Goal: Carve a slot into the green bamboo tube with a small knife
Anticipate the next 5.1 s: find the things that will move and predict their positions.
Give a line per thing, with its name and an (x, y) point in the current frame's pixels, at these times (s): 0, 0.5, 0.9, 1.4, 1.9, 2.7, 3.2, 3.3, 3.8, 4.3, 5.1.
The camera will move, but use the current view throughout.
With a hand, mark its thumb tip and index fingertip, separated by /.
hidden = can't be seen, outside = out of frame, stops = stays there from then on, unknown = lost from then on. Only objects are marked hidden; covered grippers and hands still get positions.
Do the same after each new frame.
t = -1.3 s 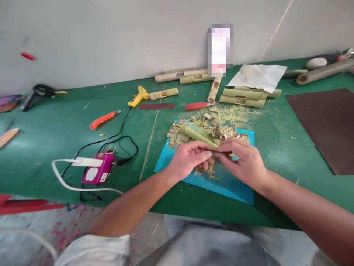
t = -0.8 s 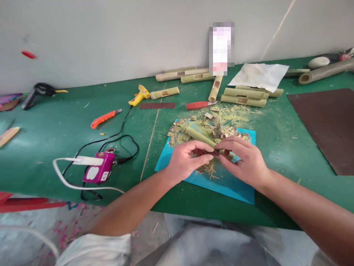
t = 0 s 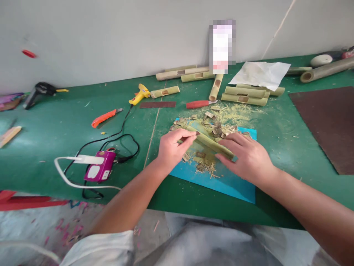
small brown sandpaper piece: (196, 134) (187, 133) (187, 134) (191, 133) (194, 133) hidden hidden hidden (190, 130) (187, 132) hidden
left hand: (196, 138)/(197, 136) (191, 134)/(192, 132) (192, 133)/(194, 131) (198, 138)/(200, 135) (197, 137)/(199, 133) (197, 136)/(197, 134) (198, 139)/(199, 137) (201, 141)/(202, 138) (192, 131)/(194, 130) (190, 129)/(193, 128) (201, 137)/(201, 134)
right hand: (220, 153)/(219, 144) (223, 155)/(226, 153) (222, 154)/(226, 154) (222, 154)/(226, 154) (222, 154)/(226, 154) (221, 155)/(225, 154) (222, 154)/(227, 153) (222, 154)/(228, 155) (223, 153)/(227, 151) (225, 152)/(224, 148) (223, 154)/(223, 148)

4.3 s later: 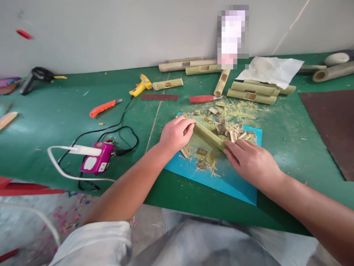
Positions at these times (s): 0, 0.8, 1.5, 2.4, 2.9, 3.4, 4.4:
left hand: (193, 124)/(196, 124) (204, 133)/(204, 131) (202, 132)/(201, 130) (205, 134)/(204, 131) (207, 137)/(207, 134) (207, 139)/(208, 134) (199, 128)/(199, 127)

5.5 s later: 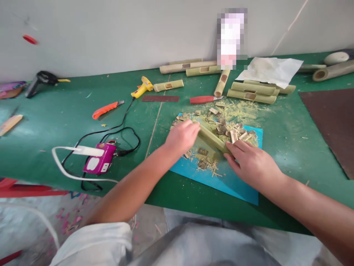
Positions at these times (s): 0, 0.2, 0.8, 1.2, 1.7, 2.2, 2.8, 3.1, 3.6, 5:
left hand: (204, 134)/(204, 132) (207, 137)/(206, 135) (204, 135)/(204, 134) (209, 141)/(209, 137) (210, 139)/(210, 136) (208, 139)/(209, 135) (207, 136)/(207, 134) (212, 143)/(213, 138) (205, 133)/(206, 131) (213, 143)/(213, 139)
right hand: (227, 153)/(227, 145) (228, 154)/(227, 146) (227, 154)/(228, 151) (227, 154)/(229, 152) (228, 153)/(230, 151) (229, 153)/(229, 151) (229, 154)/(229, 152) (228, 154)/(229, 152) (229, 157)/(239, 158) (230, 156)/(237, 158)

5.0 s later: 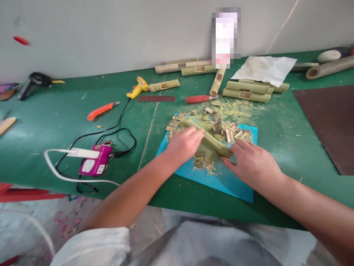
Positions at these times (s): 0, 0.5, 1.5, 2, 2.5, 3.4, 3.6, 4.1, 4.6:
left hand: (208, 142)/(209, 137) (211, 146)/(213, 142) (215, 147)/(215, 144) (216, 148)/(212, 147) (200, 132)/(199, 134) (209, 142)/(209, 139) (210, 143)/(211, 140) (209, 141)/(209, 137) (205, 137)/(205, 134)

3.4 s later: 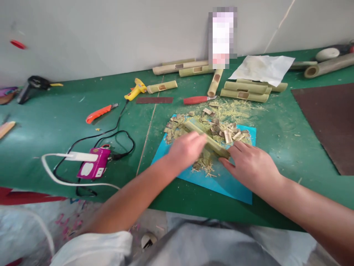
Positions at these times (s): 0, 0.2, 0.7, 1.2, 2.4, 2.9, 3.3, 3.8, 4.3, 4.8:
left hand: (207, 143)/(207, 140) (208, 144)/(209, 141) (207, 142)/(207, 138) (203, 138)/(204, 135) (206, 144)/(207, 140) (211, 150)/(212, 144) (192, 127)/(193, 127) (216, 147)/(216, 143) (227, 161)/(227, 158) (224, 159)/(220, 160)

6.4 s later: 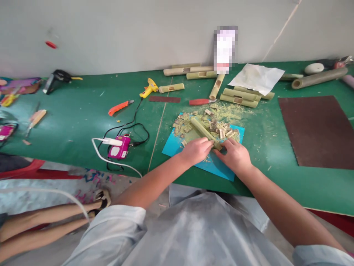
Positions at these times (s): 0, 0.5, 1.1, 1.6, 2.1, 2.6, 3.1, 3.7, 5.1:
left hand: (210, 141)/(211, 138) (208, 139)/(209, 138) (215, 143)/(214, 144) (207, 136)/(208, 134) (204, 133)/(206, 129) (202, 131)/(204, 128) (201, 129)/(204, 128) (199, 128)/(201, 125) (197, 125)/(200, 125)

